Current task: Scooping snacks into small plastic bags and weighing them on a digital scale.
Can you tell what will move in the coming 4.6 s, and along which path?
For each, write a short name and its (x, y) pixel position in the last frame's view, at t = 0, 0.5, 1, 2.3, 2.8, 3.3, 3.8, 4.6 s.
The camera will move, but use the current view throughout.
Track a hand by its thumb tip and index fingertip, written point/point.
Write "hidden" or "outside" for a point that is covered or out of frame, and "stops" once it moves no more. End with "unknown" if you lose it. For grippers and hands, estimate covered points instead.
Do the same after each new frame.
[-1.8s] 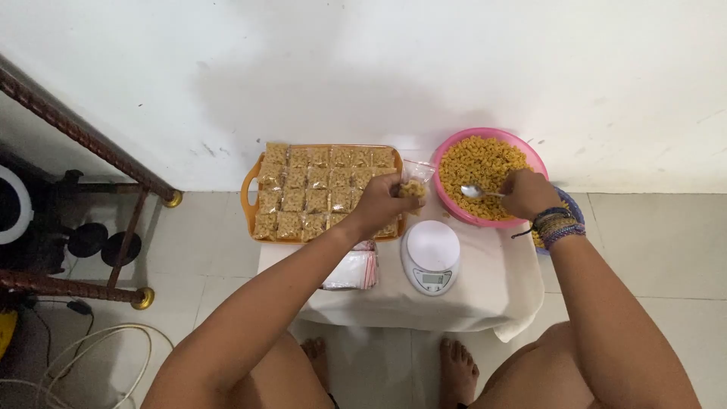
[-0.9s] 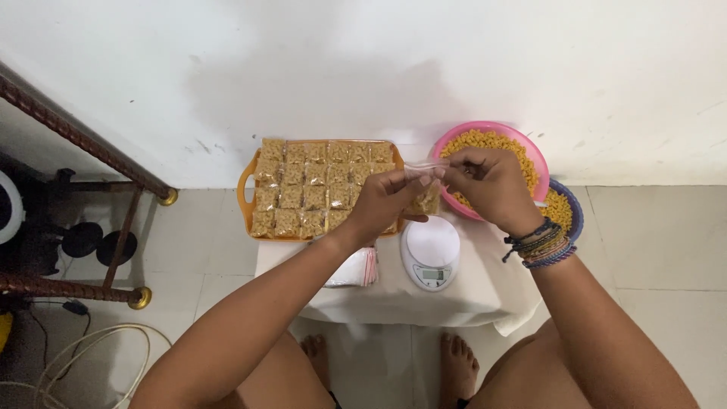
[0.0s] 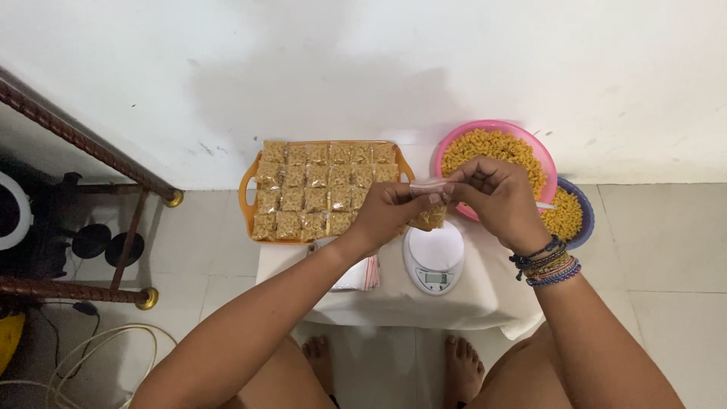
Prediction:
metal spoon: (523, 202) (522, 200) (521, 201) (519, 200) (516, 200) (519, 201) (486, 195) (471, 196)
small clear zip bag of snacks: (428, 207) (430, 208) (432, 213) (434, 196) (430, 188) (430, 183) (369, 144) (264, 198)
left hand: (437, 194)/(439, 191) (439, 203)/(441, 195) (442, 204)/(443, 196) (440, 217)/(435, 158) (433, 206)/(431, 170) (435, 199)/(429, 171) (366, 153)/(359, 134) (258, 197)/(242, 194)
right hand: (445, 186)/(446, 179) (442, 192)/(445, 184) (433, 194)/(433, 188) (443, 182)/(434, 175) (434, 202)/(429, 178) (439, 188)/(438, 162) (464, 179)/(465, 155) (462, 188)/(461, 159)

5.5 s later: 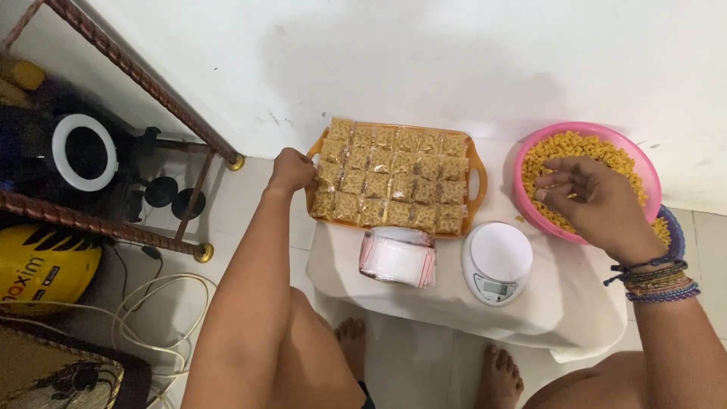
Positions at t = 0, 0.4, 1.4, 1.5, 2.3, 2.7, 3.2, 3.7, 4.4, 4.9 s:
metal spoon: (559, 201) (558, 201) (557, 203) (555, 201) (564, 204) (566, 204) (612, 223) (609, 220) stops
small clear zip bag with red strip: hidden hidden hidden hidden hidden (407, 255) (452, 205) (487, 204) (488, 204) (489, 196)
left hand: (308, 176)/(312, 176) (315, 160)/(325, 161) (321, 165)/(331, 145) (327, 153)/(328, 148) (398, 259)/(399, 264) (403, 273)/(393, 259) (454, 224)/(450, 216) (481, 217)/(482, 209) (490, 198)/(494, 200) (494, 204)/(484, 204)
right hand: (552, 198)/(548, 167) (550, 198)/(544, 170) (552, 198)/(540, 177) (554, 198)/(541, 177) (557, 200)/(550, 176) (562, 204)/(554, 178) (517, 207)/(507, 206) (499, 209)/(497, 210) (495, 211)/(496, 210) (500, 204)/(505, 202)

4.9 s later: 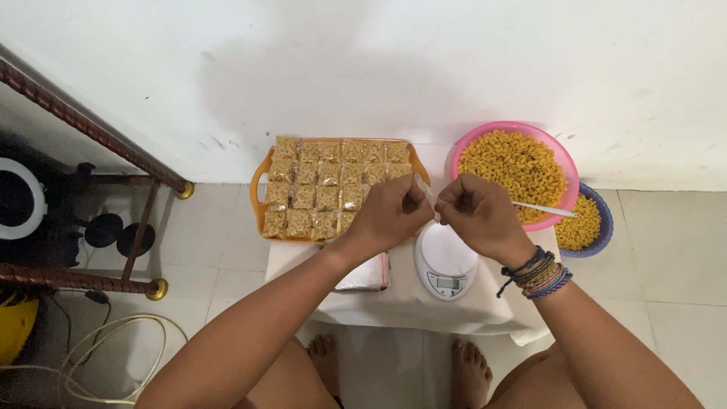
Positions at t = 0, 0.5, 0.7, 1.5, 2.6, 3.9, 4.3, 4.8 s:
metal spoon: (530, 207) (531, 206) (532, 207) (504, 201) (509, 195) (481, 180) (523, 196) (519, 198)
left hand: (431, 206)/(424, 207) (435, 223)/(437, 170) (441, 218)/(444, 174) (441, 218)/(438, 186) (426, 216)/(420, 185) (438, 214)/(428, 187) (431, 212)/(422, 178) (426, 212)/(417, 177)
right hand: (438, 205)/(442, 203) (442, 202)/(443, 196) (452, 198)/(438, 198) (526, 202)/(519, 201) (528, 195)/(529, 199) (509, 188)/(500, 180) (536, 199)/(541, 198) (539, 197)/(540, 196)

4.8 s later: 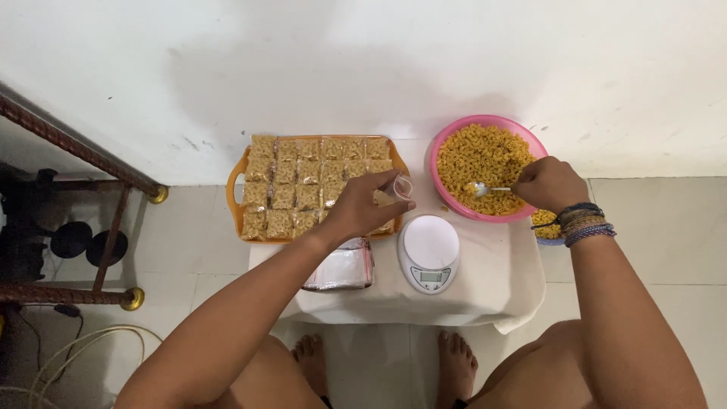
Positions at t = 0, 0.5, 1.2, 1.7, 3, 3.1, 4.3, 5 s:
metal spoon: (498, 189) (485, 181) (487, 170) (494, 198) (437, 192) (436, 192) (497, 184) (441, 191)
left hand: (408, 206)/(398, 171) (413, 212)/(404, 178) (417, 208)/(408, 174) (417, 202)/(409, 168) (420, 218)/(415, 186) (419, 218)/(413, 185) (416, 204)/(408, 174) (426, 215)/(420, 187)
right hand: (517, 188)/(518, 186) (502, 185)/(508, 182) (511, 176)/(514, 174) (507, 195)/(508, 193) (452, 195)/(452, 193) (452, 195)/(452, 193) (514, 183)/(517, 185) (457, 192)/(453, 192)

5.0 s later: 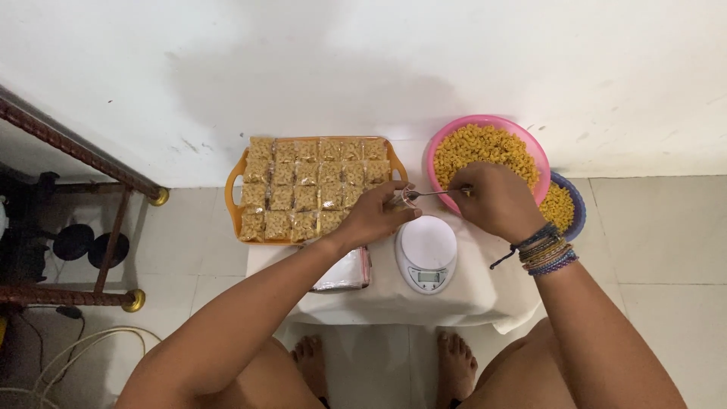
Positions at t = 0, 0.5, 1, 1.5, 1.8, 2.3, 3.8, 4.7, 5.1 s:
metal spoon: (437, 192) (498, 184) (486, 190) (472, 186) (444, 195) (484, 171) (453, 189) (485, 196) (485, 190)
left hand: (421, 216)/(417, 188) (412, 209)/(408, 178) (410, 206)/(405, 176) (411, 210)/(407, 180) (418, 217)/(411, 186) (412, 214)/(407, 182) (415, 213)/(411, 183) (407, 204)/(407, 178) (407, 202)/(405, 177)
right hand: (453, 193)/(449, 193) (512, 187)/(516, 186) (502, 187)/(505, 189) (494, 188)/(496, 189) (464, 199)/(467, 197) (512, 173)/(512, 173) (475, 190)/(481, 191) (499, 194)/(500, 196) (502, 186)/(507, 195)

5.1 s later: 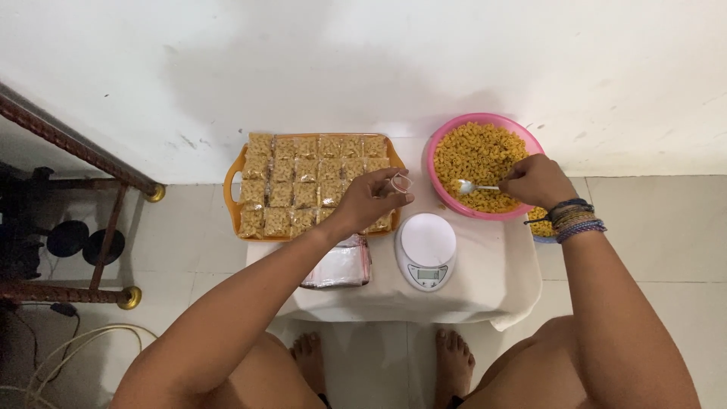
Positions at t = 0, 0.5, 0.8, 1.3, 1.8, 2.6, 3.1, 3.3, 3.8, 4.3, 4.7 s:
metal spoon: (485, 187) (470, 180) (447, 188) (496, 173) (487, 192) (480, 175) (442, 191) (443, 177) (486, 191) (486, 184) (475, 175)
small clear zip bag with red strip: (394, 187) (401, 195) (404, 198) (396, 183) (391, 177) (397, 188) (409, 199) (404, 195) (397, 188) (396, 187) (399, 192)
left hand: (408, 199)/(406, 174) (413, 207)/(409, 184) (415, 212)/(409, 185) (411, 185)/(407, 167) (403, 177)/(400, 163) (414, 198)/(407, 170) (420, 209)/(415, 184) (419, 204)/(411, 180) (414, 201)/(408, 175) stops
right hand: (502, 184)/(507, 192) (491, 181)/(496, 182) (466, 191)/(470, 189) (516, 176)/(519, 176) (497, 187)/(500, 189) (498, 176)/(502, 178) (457, 191)/(461, 190) (468, 177)/(464, 176) (500, 189)/(501, 193) (506, 181)/(510, 187) (494, 174)/(498, 176)

